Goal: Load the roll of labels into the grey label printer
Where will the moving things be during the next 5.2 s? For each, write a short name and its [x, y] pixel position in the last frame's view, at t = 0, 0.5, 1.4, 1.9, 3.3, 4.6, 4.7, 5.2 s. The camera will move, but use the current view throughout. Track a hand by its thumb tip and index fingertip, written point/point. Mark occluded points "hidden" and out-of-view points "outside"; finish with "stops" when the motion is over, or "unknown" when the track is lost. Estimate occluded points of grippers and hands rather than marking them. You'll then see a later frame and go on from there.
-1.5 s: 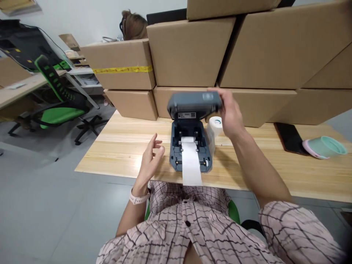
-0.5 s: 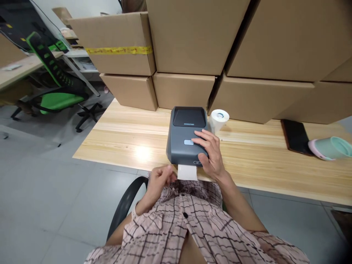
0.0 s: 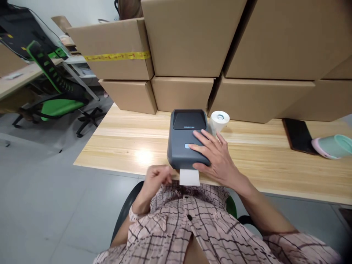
grey label printer: [188, 139] [190, 136] [190, 127] [190, 126] [191, 120] [188, 122] stops
small narrow white label roll: [186, 137] [186, 137] [187, 132] [247, 131] hidden [237, 136] stops
large wide white label roll: [219, 122] [219, 122] [219, 122] [219, 122] [187, 129] stops
left hand: [171, 167]/[172, 179] [160, 131]/[163, 117] [177, 136]/[168, 112] [175, 137]/[168, 113] [174, 137]/[169, 114] [185, 152]/[172, 130] stops
right hand: [191, 166]/[189, 147] [211, 146]/[215, 116] [189, 136]/[183, 133] [239, 140]/[232, 133] [182, 141]/[180, 127] [186, 180]/[179, 157] [186, 181]/[180, 159] [182, 187]/[180, 159]

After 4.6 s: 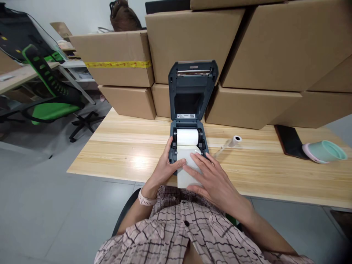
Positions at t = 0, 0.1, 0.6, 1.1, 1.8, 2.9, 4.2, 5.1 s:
grey label printer: [188, 128] [188, 128] [189, 129] [189, 130] [190, 143] [190, 148] [189, 145] [188, 130]
right hand: [187, 187]/[181, 164] [187, 188]/[181, 165] [183, 195]/[181, 166] [213, 145]/[212, 114] [217, 156]/[202, 141] [206, 164]/[197, 157] [211, 169]/[211, 147] [210, 86]/[221, 59]

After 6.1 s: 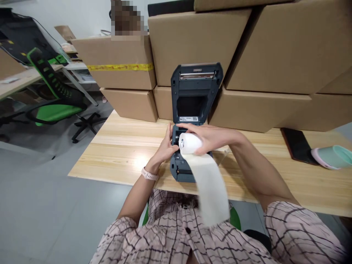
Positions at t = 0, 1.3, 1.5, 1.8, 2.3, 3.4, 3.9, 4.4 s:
small narrow white label roll: hidden [248, 149] [211, 145] [189, 146] stops
large wide white label roll: [191, 143] [221, 132] stops
left hand: [179, 147]/[169, 121] [179, 147]/[174, 122] [181, 148]/[174, 122] [179, 148]/[173, 122] [181, 147]/[175, 122] [185, 146]/[175, 123] stops
right hand: [195, 154]/[176, 125] [248, 152]/[235, 145] [211, 154]/[199, 142] [184, 150]/[180, 143] [189, 160]/[186, 158] [188, 175]/[183, 165] [188, 175]/[184, 166] [189, 179]/[184, 171]

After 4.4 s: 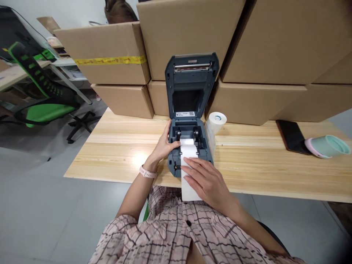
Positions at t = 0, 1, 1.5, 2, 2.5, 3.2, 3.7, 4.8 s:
grey label printer: [189, 130] [190, 143] [189, 146] [189, 146] [189, 146] [191, 136] [190, 129] [189, 131]
small narrow white label roll: [187, 143] [188, 144] [188, 144] [188, 144] [188, 144] [188, 144] [187, 142] [239, 135]
left hand: [184, 141]/[172, 119] [153, 126]/[155, 115] [180, 156]/[164, 137] [169, 167]/[164, 156] [192, 188]/[189, 193] [180, 139]/[169, 120] [180, 141]/[171, 119] [177, 141]/[168, 120]
right hand: [187, 175]/[182, 167] [239, 102]/[205, 90] [206, 162]/[194, 150] [204, 161]/[195, 152] [191, 167]/[189, 158] [210, 103]/[224, 68] [191, 133]/[187, 136] [236, 139]/[237, 130]

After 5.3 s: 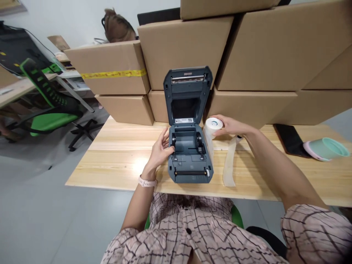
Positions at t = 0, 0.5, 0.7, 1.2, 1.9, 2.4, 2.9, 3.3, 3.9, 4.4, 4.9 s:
grey label printer: [188, 136] [189, 135] [188, 133] [188, 133] [187, 134] [187, 134] [188, 133] [189, 149] stops
large wide white label roll: [213, 128] [200, 125] [184, 139] [183, 144] [185, 142] [187, 144] [188, 145] hidden hidden hidden hidden
left hand: [175, 146]/[167, 126] [175, 147]/[167, 126] [175, 147]/[163, 126] [175, 147]/[164, 126] [179, 146]/[170, 128] [183, 163]/[172, 142] [185, 170]/[166, 146] [174, 164]/[157, 141] [178, 164]/[165, 145] [186, 186]/[187, 200] [162, 174]/[167, 173]
right hand: [212, 134]/[209, 119] [191, 138]/[188, 120] [184, 149]/[179, 133] [179, 152]/[175, 139] [185, 188]/[180, 167] [198, 176]/[191, 163] unknown

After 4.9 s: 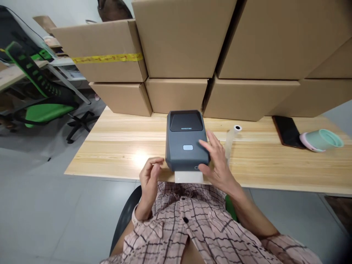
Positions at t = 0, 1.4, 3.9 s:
grey label printer: [186, 140] [186, 122] [188, 124]
small narrow white label roll: [236, 131] [236, 131] [183, 137]
left hand: [160, 162]/[165, 161] [175, 138]/[169, 115] [171, 138]/[169, 119]
right hand: [198, 163]/[197, 140] [193, 75]/[212, 34] [178, 140]/[174, 132]

